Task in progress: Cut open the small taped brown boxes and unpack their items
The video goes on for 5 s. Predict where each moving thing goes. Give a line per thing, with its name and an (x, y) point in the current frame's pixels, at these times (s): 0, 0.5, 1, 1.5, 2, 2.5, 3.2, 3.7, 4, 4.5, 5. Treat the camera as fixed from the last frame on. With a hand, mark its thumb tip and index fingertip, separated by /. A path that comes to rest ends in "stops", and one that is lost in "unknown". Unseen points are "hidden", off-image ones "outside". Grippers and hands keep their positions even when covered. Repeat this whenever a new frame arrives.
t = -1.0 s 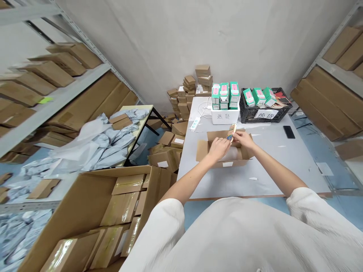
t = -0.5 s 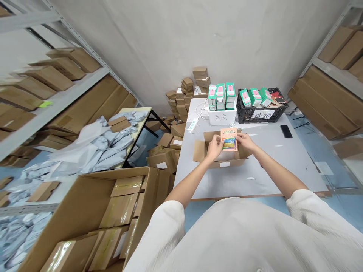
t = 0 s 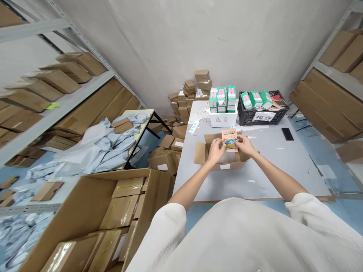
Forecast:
small peach picture packet: (230, 140) (223, 135) (222, 140) (212, 139) (214, 142) (232, 132) (278, 116) (279, 106) (278, 105) stops
left hand: (225, 144)/(225, 143) (227, 138)/(225, 137) (217, 137)/(216, 137) (215, 140)/(215, 143) (210, 140)/(212, 141) (225, 138)/(223, 131) (272, 131)/(270, 125) (280, 114)/(278, 110) (279, 114)/(280, 109) (278, 113)/(280, 109) (269, 117)/(271, 113)
right hand: (234, 142)/(231, 138) (225, 144)/(222, 139) (228, 143)/(228, 144) (215, 151)/(214, 147) (222, 147)/(223, 142) (238, 137)/(239, 136) (283, 123)/(282, 123) (280, 110)/(281, 109) (281, 110)/(281, 109) (279, 108)/(280, 106) (274, 114)/(273, 112)

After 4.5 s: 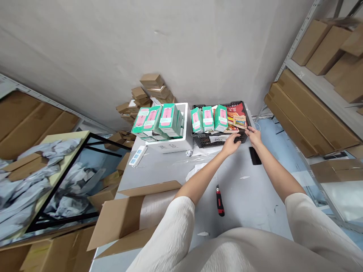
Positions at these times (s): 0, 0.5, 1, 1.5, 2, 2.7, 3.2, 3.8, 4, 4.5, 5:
opened brown cardboard box: (142, 214) (142, 214) (142, 214) (156, 217) (159, 214) (153, 212) (107, 215) (42, 222) (35, 228) hidden hidden
left hand: (240, 142)/(242, 136) (223, 153)/(226, 147) (177, 188)/(181, 180) (132, 220)/(128, 204) (130, 228)/(136, 213) (122, 236)/(133, 217) (46, 229)/(58, 214) (24, 245)/(31, 229) (42, 240)/(48, 225) (74, 241)/(76, 223) outside/(82, 257)
right hand: (243, 130)/(245, 127) (233, 143)/(233, 140) (198, 180)/(199, 176) (187, 202)/(189, 198) (182, 207)/(189, 197) (176, 208)/(181, 201) (135, 213)/(142, 212) (101, 213)/(108, 202) (108, 216)/(115, 206) (115, 221)/(120, 215) (112, 245)/(116, 238)

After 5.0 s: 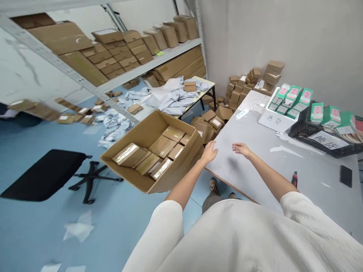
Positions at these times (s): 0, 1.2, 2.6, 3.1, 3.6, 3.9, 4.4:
small taped brown box: (129, 155) (129, 155) (122, 156) (126, 159) (130, 160) (137, 158) (147, 143)
left hand: (216, 149)/(217, 142) (150, 172)/(150, 164) (138, 167)/(138, 163) (138, 168)/(137, 164) (138, 170)/(138, 166) (137, 168)/(136, 163) (144, 154)/(136, 147)
right hand: (232, 147)/(232, 146) (165, 158)/(167, 156) (142, 158)/(132, 152) (140, 162)/(133, 155) (141, 161)/(137, 155) (151, 159)/(147, 154) (162, 150)/(160, 142)

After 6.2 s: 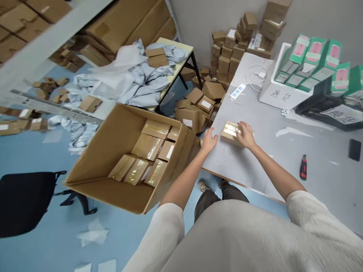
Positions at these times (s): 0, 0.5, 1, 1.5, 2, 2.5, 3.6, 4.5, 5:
small taped brown box: (136, 172) (136, 172) (136, 172) (136, 172) (135, 173) (137, 172) (113, 168) (197, 151) (230, 152)
left hand: (216, 135)/(215, 128) (170, 155)/(168, 148) (131, 185)/(129, 176) (132, 181)/(129, 176) (141, 179)/(138, 175) (142, 180)/(139, 176) (112, 183)/(98, 181) (183, 159)/(178, 146) (219, 159)/(219, 150)
right hand: (237, 131)/(236, 123) (183, 149)/(180, 144) (145, 169)/(140, 165) (145, 167)/(139, 164) (146, 168)/(139, 163) (146, 169)/(138, 164) (135, 161)/(123, 156) (212, 165)/(210, 149) (240, 166)/(240, 153)

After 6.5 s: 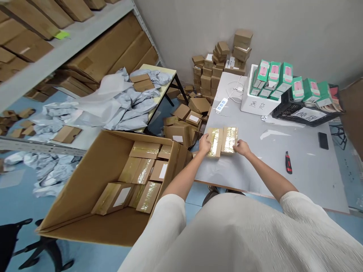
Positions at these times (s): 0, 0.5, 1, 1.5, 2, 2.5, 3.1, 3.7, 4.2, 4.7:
small taped brown box: (229, 141) (229, 139) (234, 141) (253, 148) (262, 149) (262, 149) (261, 151) (264, 145) (261, 152) (262, 152)
left hand: (211, 142)/(210, 134) (216, 148)/(219, 142) (220, 152)/(224, 147) (238, 156)/(243, 151) (256, 155)/(259, 146) (256, 151)/(256, 141) (252, 152)/(249, 141) (254, 148)/(252, 137) (250, 152)/(247, 144) (255, 148)/(250, 139)
right hand: (234, 146)/(236, 143) (227, 151)/(226, 138) (238, 154)/(231, 143) (257, 160)/(250, 150) (269, 163)/(264, 155) (272, 160)/(269, 158) (275, 153)/(274, 145) (276, 150)/(278, 140) (277, 156)/(272, 153) (275, 151)/(275, 144)

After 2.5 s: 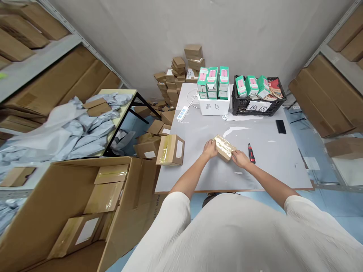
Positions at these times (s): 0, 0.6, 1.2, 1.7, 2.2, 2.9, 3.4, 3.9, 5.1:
left hand: (216, 151)/(216, 141) (213, 153)/(211, 142) (215, 149)/(212, 139) (213, 153)/(211, 146) (216, 149)/(213, 141) (215, 152)/(210, 145) (216, 147)/(211, 139) (216, 147)/(211, 139) (218, 140)/(213, 136)
right hand: (232, 156)/(231, 154) (235, 148)/(235, 141) (235, 145)/(238, 136) (239, 152)/(236, 149) (234, 147)/(236, 140) (235, 150)/(236, 145) (233, 146)/(233, 139) (235, 144)/(238, 138) (240, 140)/(240, 137)

